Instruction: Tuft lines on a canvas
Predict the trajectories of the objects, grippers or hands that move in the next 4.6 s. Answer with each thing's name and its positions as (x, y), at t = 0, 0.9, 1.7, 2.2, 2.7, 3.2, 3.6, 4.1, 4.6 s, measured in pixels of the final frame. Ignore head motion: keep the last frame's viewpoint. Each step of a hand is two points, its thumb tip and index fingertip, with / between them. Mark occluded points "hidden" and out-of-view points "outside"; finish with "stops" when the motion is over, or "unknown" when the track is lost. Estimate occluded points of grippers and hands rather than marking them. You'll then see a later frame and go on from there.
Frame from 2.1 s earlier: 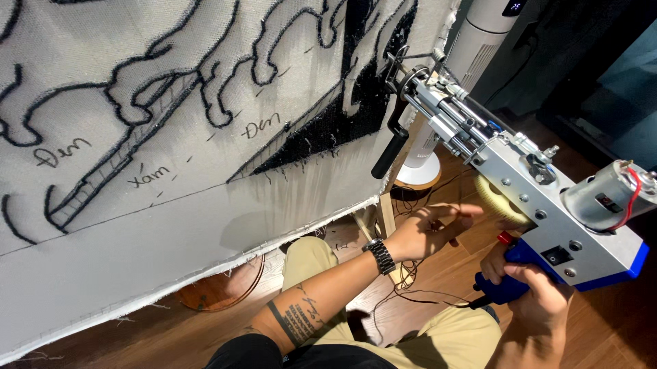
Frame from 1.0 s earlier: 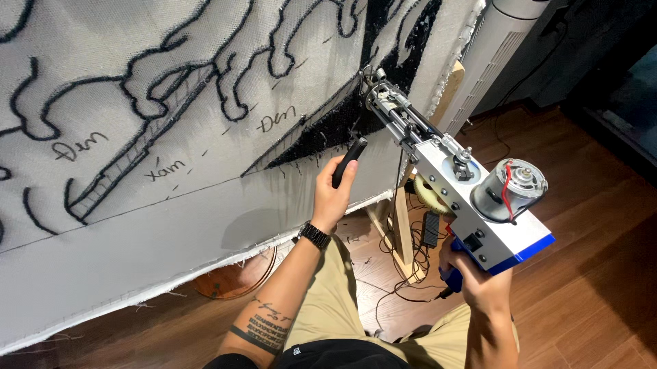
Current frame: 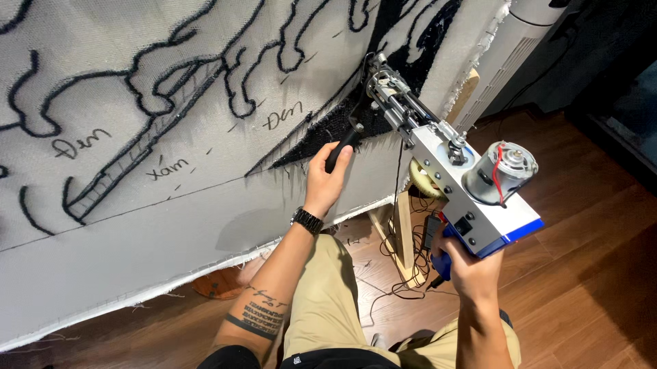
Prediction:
silver and blue tufting gun: (451, 173) (441, 157) (454, 148) (461, 141) (467, 131) (475, 126) (484, 112) (495, 100) (505, 95)
left hand: (348, 148)/(350, 148) (335, 132)/(327, 135) (334, 120)/(324, 126) (335, 114)/(324, 119) (336, 107)/(323, 112) (339, 97)/(323, 102) (339, 90)/(323, 93) (342, 77)/(327, 81) (349, 73)/(330, 76)
right hand: (433, 235)/(433, 248) (434, 226)/(429, 235) (442, 220)/(437, 216) (447, 218)/(438, 200) (450, 211)/(444, 195) (458, 206)/(450, 195) (460, 200)/(456, 208) (467, 189)/(467, 208) (480, 190)/(481, 206)

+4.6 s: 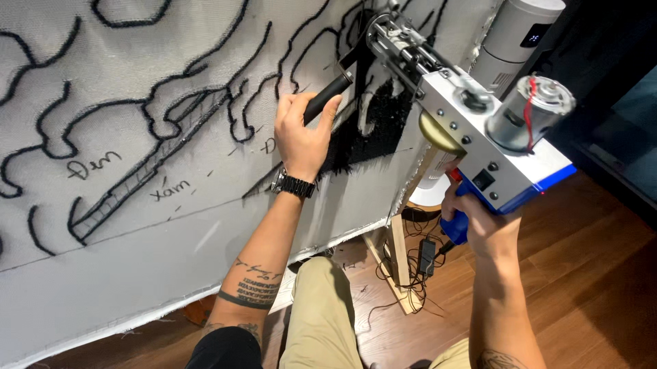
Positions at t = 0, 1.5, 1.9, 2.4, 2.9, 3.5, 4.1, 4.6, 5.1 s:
silver and blue tufting gun: (469, 117) (519, 202) (524, 198) (527, 204) (515, 214) (518, 220) (522, 225) (525, 228) (474, 211)
black yarn strand: hidden (465, 214) (467, 214) (416, 199) (403, 209) (409, 219) (412, 218) (375, 196) (375, 196)
left hand: (336, 99)/(320, 102) (461, 224)/(481, 225) (463, 231)/(482, 237) (398, 225)/(410, 204) (372, 151)/(376, 134) (378, 162)/(379, 156) (382, 170)/(387, 160) (362, 175)/(362, 175) (376, 199)/(371, 216)
right hand: (454, 200)/(456, 214) (511, 279)/(504, 284) (510, 277)/(501, 251) (522, 284)/(497, 244) (522, 293)/(495, 257) (529, 300)/(500, 257) (533, 304)/(508, 275) (537, 305)/(511, 270) (479, 285)/(473, 256)

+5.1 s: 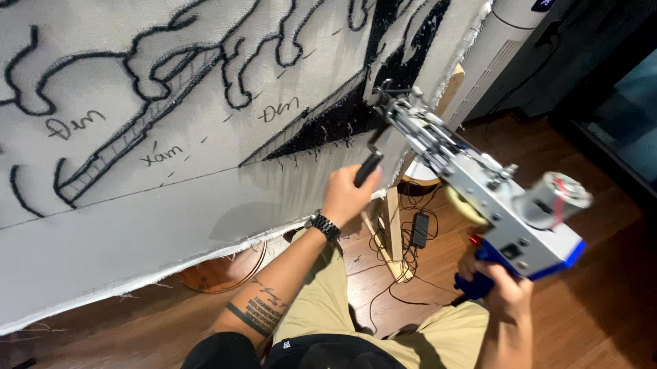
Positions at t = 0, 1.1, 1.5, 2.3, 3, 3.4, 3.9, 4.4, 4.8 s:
silver and blue tufting gun: (483, 190) (449, 178) (438, 167) (432, 150) (427, 144) (429, 140) (437, 131) (445, 121) (452, 110)
left hand: (381, 174)/(375, 191) (343, 154)/(333, 171) (342, 143)/(328, 160) (338, 117)/(319, 136) (336, 109)/(302, 127) (335, 109)/(302, 126) (336, 101)/(304, 118) (341, 91)/(304, 108) (343, 80)/(306, 99)
right hand: (481, 264)/(477, 235) (430, 234)/(431, 261) (422, 227)/(424, 250) (410, 212)/(412, 220) (426, 215)/(425, 235) (422, 211)/(422, 232) (428, 209)/(419, 212) (433, 204)/(428, 220) (436, 194)/(432, 210)

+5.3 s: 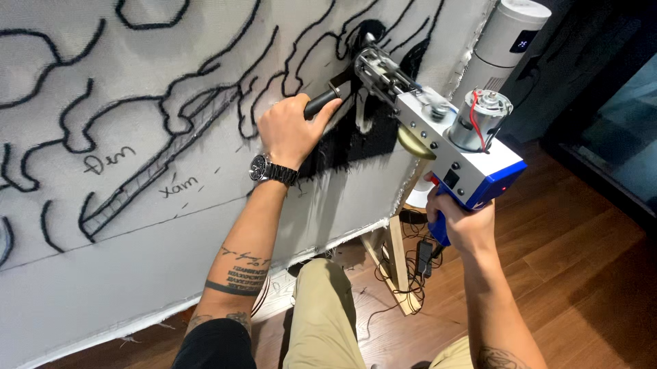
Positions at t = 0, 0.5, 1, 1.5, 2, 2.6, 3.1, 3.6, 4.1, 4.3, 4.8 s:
silver and blue tufting gun: (440, 123) (449, 113) (456, 102) (457, 110) (505, 158) (509, 207) (495, 203) (491, 200) (487, 198) (486, 198) (467, 199)
black yarn strand: (376, 192) (376, 192) (376, 192) (376, 192) (376, 192) (473, 228) (462, 233) (460, 237) (459, 241) (457, 240) (387, 188)
left hand: (340, 101)/(306, 120) (341, 94)/(307, 114) (345, 84)/(311, 105) (348, 89)/(313, 110) (424, 193)/(423, 160) (473, 242)/(488, 243) (465, 252)/(474, 252) (463, 259)/(475, 259) (460, 268)/(470, 270) (461, 267)/(468, 273) (373, 197)/(360, 171)
right hand: (434, 198)/(427, 206) (443, 190)/(438, 203) (444, 183)/(438, 184) (454, 185)/(448, 176) (491, 230)/(478, 198) (502, 283)/(487, 258) (496, 281)/(481, 262) (492, 276)/(475, 261) (488, 276)/(469, 247) (486, 276)/(469, 260) (473, 274)/(455, 245)

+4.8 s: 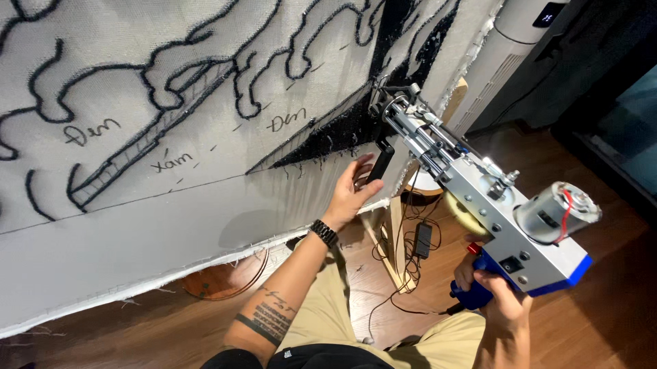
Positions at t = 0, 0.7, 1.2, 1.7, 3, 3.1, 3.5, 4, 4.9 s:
silver and blue tufting gun: (483, 193) (456, 188) (451, 179) (436, 156) (433, 141) (434, 140) (440, 134) (452, 125) (469, 107)
left hand: (381, 182)/(369, 153) (360, 162)/(361, 168) (356, 157)/(356, 162) (338, 137)/(331, 134) (333, 121)/(319, 117) (333, 121)/(318, 117) (335, 115)/(319, 111) (339, 106)/(323, 103) (342, 88)/(327, 87)
right hand: (481, 271)/(464, 240) (451, 253)/(449, 228) (444, 248)/(444, 254) (420, 225)/(418, 229) (427, 217)/(422, 229) (427, 218)/(422, 229) (431, 212)/(424, 220) (439, 202)/(430, 205) (454, 189)/(443, 189)

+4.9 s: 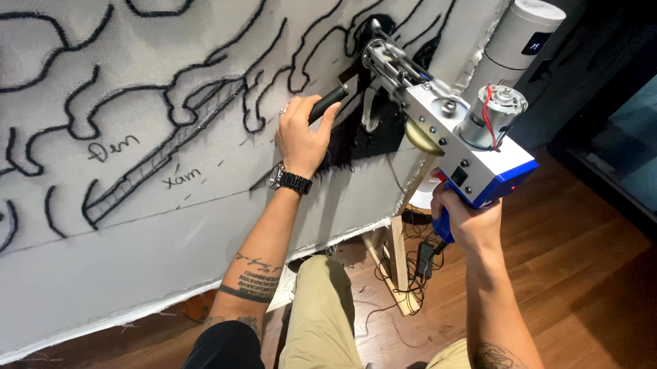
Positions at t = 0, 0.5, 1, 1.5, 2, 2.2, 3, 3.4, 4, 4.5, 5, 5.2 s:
silver and blue tufting gun: (449, 120) (456, 110) (469, 127) (511, 168) (517, 198) (504, 198) (494, 195) (489, 195) (445, 198) (441, 195) (434, 187) (428, 182)
black yarn strand: (389, 189) (389, 189) (389, 189) (389, 189) (419, 181) (412, 191) (403, 201) (400, 201) (382, 189) stops
left hand: (336, 106)/(322, 106) (341, 96)/(326, 95) (350, 109)/(334, 107) (404, 166)/(387, 142) (407, 197)/(407, 176) (400, 208)/(399, 185) (390, 225)/(391, 191) (387, 225)/(388, 193) (350, 183)/(351, 191) (348, 179)/(350, 185) (343, 172)/(346, 177) (340, 167)/(341, 174)
right hand: (441, 194)/(430, 194) (449, 186)/(441, 191) (455, 196)/(458, 209) (498, 239)/(485, 209) (508, 269)/(498, 257) (505, 270)/(488, 240) (493, 269)/(491, 263) (491, 270)/(471, 240) (444, 255)/(440, 236) (443, 252)/(436, 233) (431, 246)/(429, 236) (426, 243)/(424, 243)

